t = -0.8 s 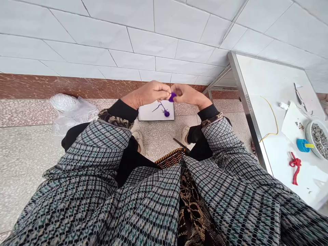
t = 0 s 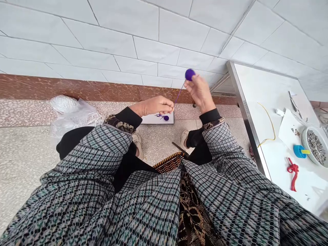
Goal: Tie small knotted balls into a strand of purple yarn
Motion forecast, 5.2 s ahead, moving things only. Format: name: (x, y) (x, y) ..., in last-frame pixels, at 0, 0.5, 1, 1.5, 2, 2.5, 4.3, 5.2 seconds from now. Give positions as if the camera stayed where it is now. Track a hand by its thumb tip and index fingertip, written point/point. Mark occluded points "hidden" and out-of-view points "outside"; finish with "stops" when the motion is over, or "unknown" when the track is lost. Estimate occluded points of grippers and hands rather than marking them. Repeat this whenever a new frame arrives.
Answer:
large purple yarn ball with trailing strand: (190, 74) (194, 72) (206, 86) (241, 67) (170, 92) (185, 80) (171, 107) (244, 69)
left hand: (170, 110)/(168, 113) (168, 106)/(165, 109) (168, 92)/(168, 97) (144, 95)/(141, 96) (165, 100)/(168, 93) (170, 110)/(168, 113) (170, 105)/(163, 110) (122, 84)/(118, 90)
right hand: (187, 75)/(187, 77) (191, 77)/(188, 76) (209, 88)/(193, 80) (243, 69)/(238, 59) (170, 93)/(170, 90) (181, 76)/(186, 80) (169, 111)/(169, 105) (235, 79)/(239, 77)

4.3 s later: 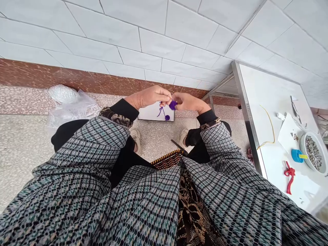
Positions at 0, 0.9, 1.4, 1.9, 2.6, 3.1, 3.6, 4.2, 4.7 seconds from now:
large purple yarn ball with trailing strand: (173, 105) (249, 71) (282, 83) (237, 76) (229, 67) (273, 74) (227, 67) (190, 79) (228, 66)
left hand: (173, 102)/(166, 106) (125, 78)/(120, 83) unknown
right hand: (171, 108)/(172, 102) (239, 81)/(243, 78) (274, 86)/(263, 87) (239, 81)/(225, 70) (230, 66)/(222, 58) (260, 55)/(246, 46) (231, 67)/(223, 58) (191, 74)/(189, 77) (229, 66)/(219, 64)

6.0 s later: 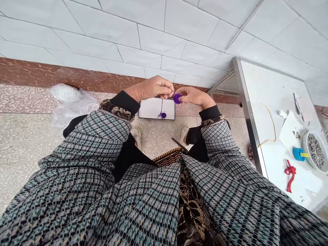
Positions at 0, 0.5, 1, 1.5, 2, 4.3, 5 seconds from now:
large purple yarn ball with trailing strand: (177, 98) (196, 74) (222, 63) (178, 102) (174, 95) (181, 106) (236, 52)
left hand: (172, 96)/(170, 98) (175, 88)/(169, 92) (171, 83)/(169, 83) (171, 87)/(171, 90) (170, 91)/(168, 95) (180, 93)/(175, 95) (185, 86)/(180, 86)
right hand: (177, 100)/(175, 95) (198, 78)/(190, 73) (222, 65)/(213, 64) (179, 104)/(178, 97) (173, 94)/(174, 86) (181, 111)/(178, 104) (240, 46)/(236, 56)

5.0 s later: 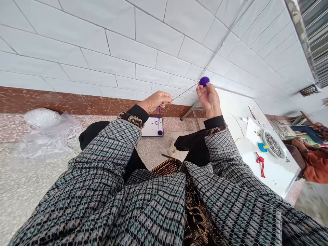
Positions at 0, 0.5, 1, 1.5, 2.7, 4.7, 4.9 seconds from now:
large purple yarn ball with trailing strand: (204, 81) (172, 112) (170, 106) (195, 111) (176, 109) (194, 94) (183, 97)
left hand: (173, 103)/(169, 104) (163, 96)/(162, 99) (167, 104)/(165, 107) (165, 98)/(163, 99) (165, 112)/(161, 115) (135, 108)/(132, 110) (147, 116)/(150, 115)
right hand: (206, 78)/(205, 84) (173, 117)/(170, 109) (170, 110)/(168, 104) (200, 111)/(191, 110) (176, 112)/(176, 107) (196, 94)/(191, 88) (186, 98)/(179, 94)

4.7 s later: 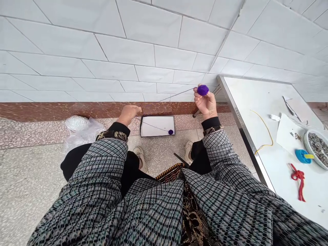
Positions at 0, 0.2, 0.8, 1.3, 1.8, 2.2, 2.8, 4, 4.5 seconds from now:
large purple yarn ball with trailing strand: (202, 90) (189, 96) (184, 93) (172, 117) (189, 89) (194, 88) (187, 89) (209, 83) (217, 88)
left hand: (143, 110)/(141, 113) (156, 117)/(159, 115) (172, 106)/(173, 110) (167, 109)/(166, 112) (171, 108)/(173, 106) (170, 110)/(170, 112) (170, 114)/(166, 118) unknown
right hand: (204, 90)/(199, 83) (191, 98)/(185, 93) (183, 87)/(184, 91) (174, 122)/(171, 115) (186, 87)/(183, 87) (192, 85)/(194, 88) (186, 90)/(186, 89) (213, 84)/(212, 77) (220, 89)/(216, 77)

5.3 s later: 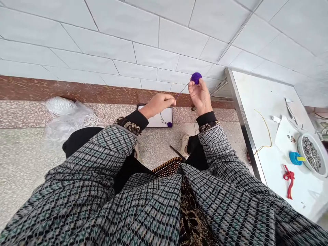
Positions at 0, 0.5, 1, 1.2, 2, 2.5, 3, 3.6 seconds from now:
large purple yarn ball with trailing strand: (196, 78) (171, 116) (205, 79) (199, 77) (175, 94) (194, 85) (192, 77) (181, 86)
left hand: (174, 101)/(174, 106) (161, 95)/(158, 101) (166, 96)/(166, 99) (171, 103)/(171, 107) (170, 110)/(167, 113) (168, 96)/(168, 98) (170, 106)/(169, 109) (170, 108)/(168, 111)
right hand: (196, 74)/(192, 78) (173, 121)/(170, 112) (205, 81)/(195, 75) (199, 76)/(197, 80) (173, 98)/(176, 93) (195, 88)/(188, 83) (189, 76)/(188, 80) (177, 88)/(181, 86)

